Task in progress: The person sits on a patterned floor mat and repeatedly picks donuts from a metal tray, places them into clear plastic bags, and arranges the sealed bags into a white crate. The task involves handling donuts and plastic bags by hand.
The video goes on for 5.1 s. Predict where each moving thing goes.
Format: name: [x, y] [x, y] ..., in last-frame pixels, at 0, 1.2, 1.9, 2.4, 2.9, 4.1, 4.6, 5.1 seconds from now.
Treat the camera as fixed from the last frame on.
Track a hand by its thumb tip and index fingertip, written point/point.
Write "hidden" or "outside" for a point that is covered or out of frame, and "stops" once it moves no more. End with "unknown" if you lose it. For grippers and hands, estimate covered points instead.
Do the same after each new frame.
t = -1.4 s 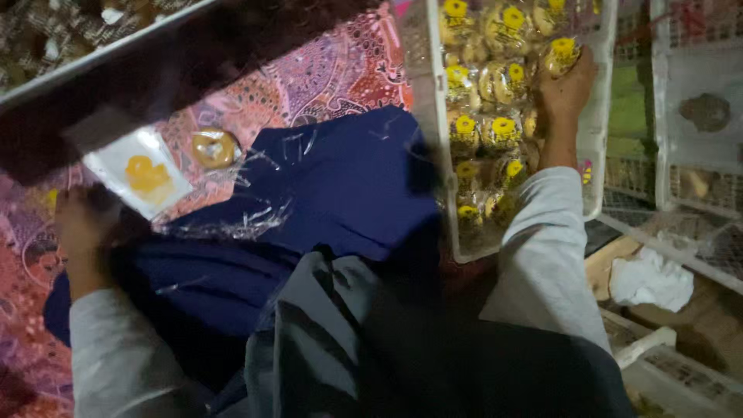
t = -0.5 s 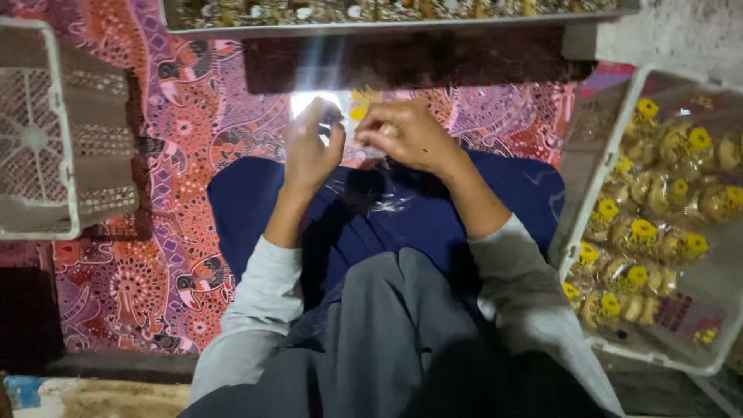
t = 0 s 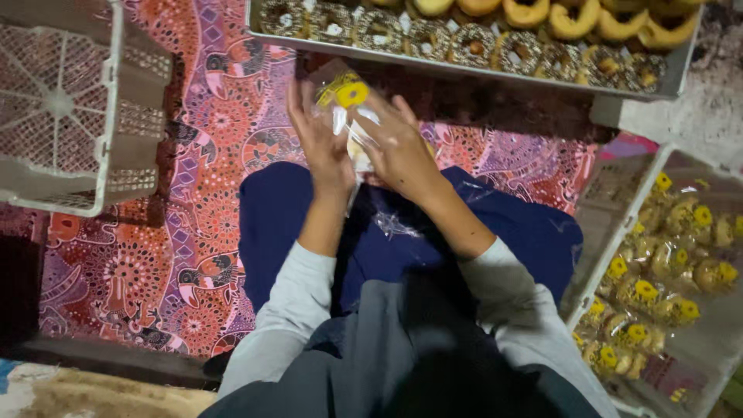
clear plastic bag with yellow logo: [341, 94] [290, 89] [311, 163] [305, 229] [302, 223] [317, 232] [319, 222] [318, 222]
chocolate sprinkle donut: hidden [326, 108] [325, 168] [306, 245] [304, 235] [320, 240] [319, 229] [318, 222]
left hand: [336, 122]/[307, 93] [241, 77]/[252, 57] [325, 188]/[313, 168] [282, 219]/[292, 216] [281, 229]/[283, 218] [280, 229]/[290, 226] [291, 223]/[288, 214] [299, 225]/[301, 235]
right hand: [365, 146]/[354, 113] [322, 130]/[333, 90] [336, 178]/[327, 146] [305, 239]/[307, 233] [338, 187]/[327, 169] [322, 209]/[316, 210] [328, 195]/[327, 207] [341, 216]/[343, 219]

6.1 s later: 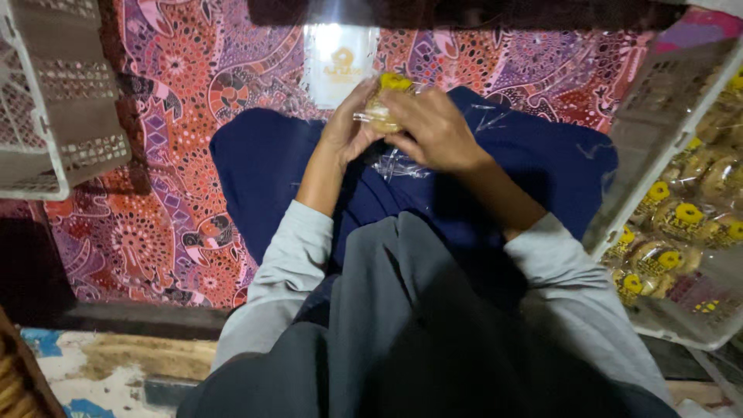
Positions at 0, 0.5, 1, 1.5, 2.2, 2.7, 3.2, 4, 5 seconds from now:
bagged golden donut: [384, 115] [480, 131] [727, 283] hidden hidden hidden hidden hidden hidden
clear plastic bag with yellow logo: [392, 93] [487, 123] [734, 280] hidden hidden hidden hidden hidden hidden
chocolate sprinkle donut: [391, 99] [481, 125] [732, 282] hidden hidden hidden hidden hidden hidden
clear plastic bag with yellow logo: hidden hidden [354, 61] [318, 8] [340, 16] [268, 9] outside outside [157, 13]
chocolate sprinkle donut: hidden hidden hidden hidden outside outside outside outside [198, 21]
left hand: [369, 80]/[389, 72] [447, 117]/[441, 69] [356, 31]/[355, 26] [315, 23]/outside [342, 31]/[339, 9] [261, 2]/outside outside outside [229, 69]/[174, 28]
right hand: [394, 140]/[396, 88] [507, 132]/[495, 115] outside [625, 137]/[614, 130] [346, 5]/outside [278, 35]/[262, 3] [218, 25]/outside outside [235, 18]/outside

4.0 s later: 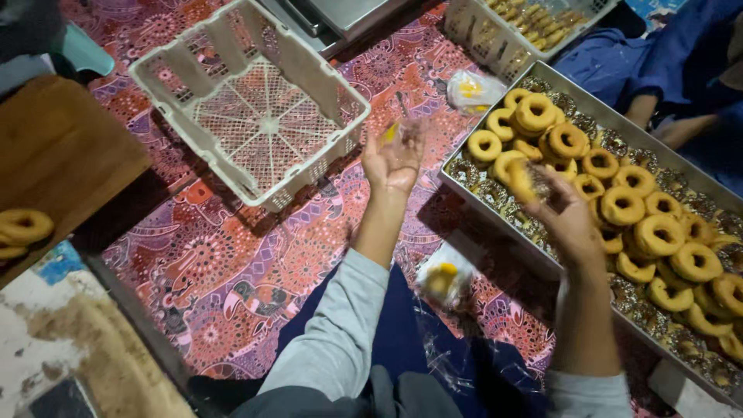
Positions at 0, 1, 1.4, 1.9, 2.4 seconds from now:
clear plastic bag with yellow logo: [397, 137] [432, 224] [443, 290] [405, 300] [406, 300]
chocolate sprinkle donut: [529, 183] [441, 239] [425, 271] [403, 314] [402, 310]
left hand: [366, 130]/[390, 120] [450, 272]/[451, 242] [431, 279]/[430, 278] [396, 280]/[401, 279] [395, 282]/[399, 273]
right hand: [515, 204]/[534, 169] [464, 253]/[458, 228] [444, 291]/[447, 273] [416, 295]/[416, 288] [423, 315]/[426, 292]

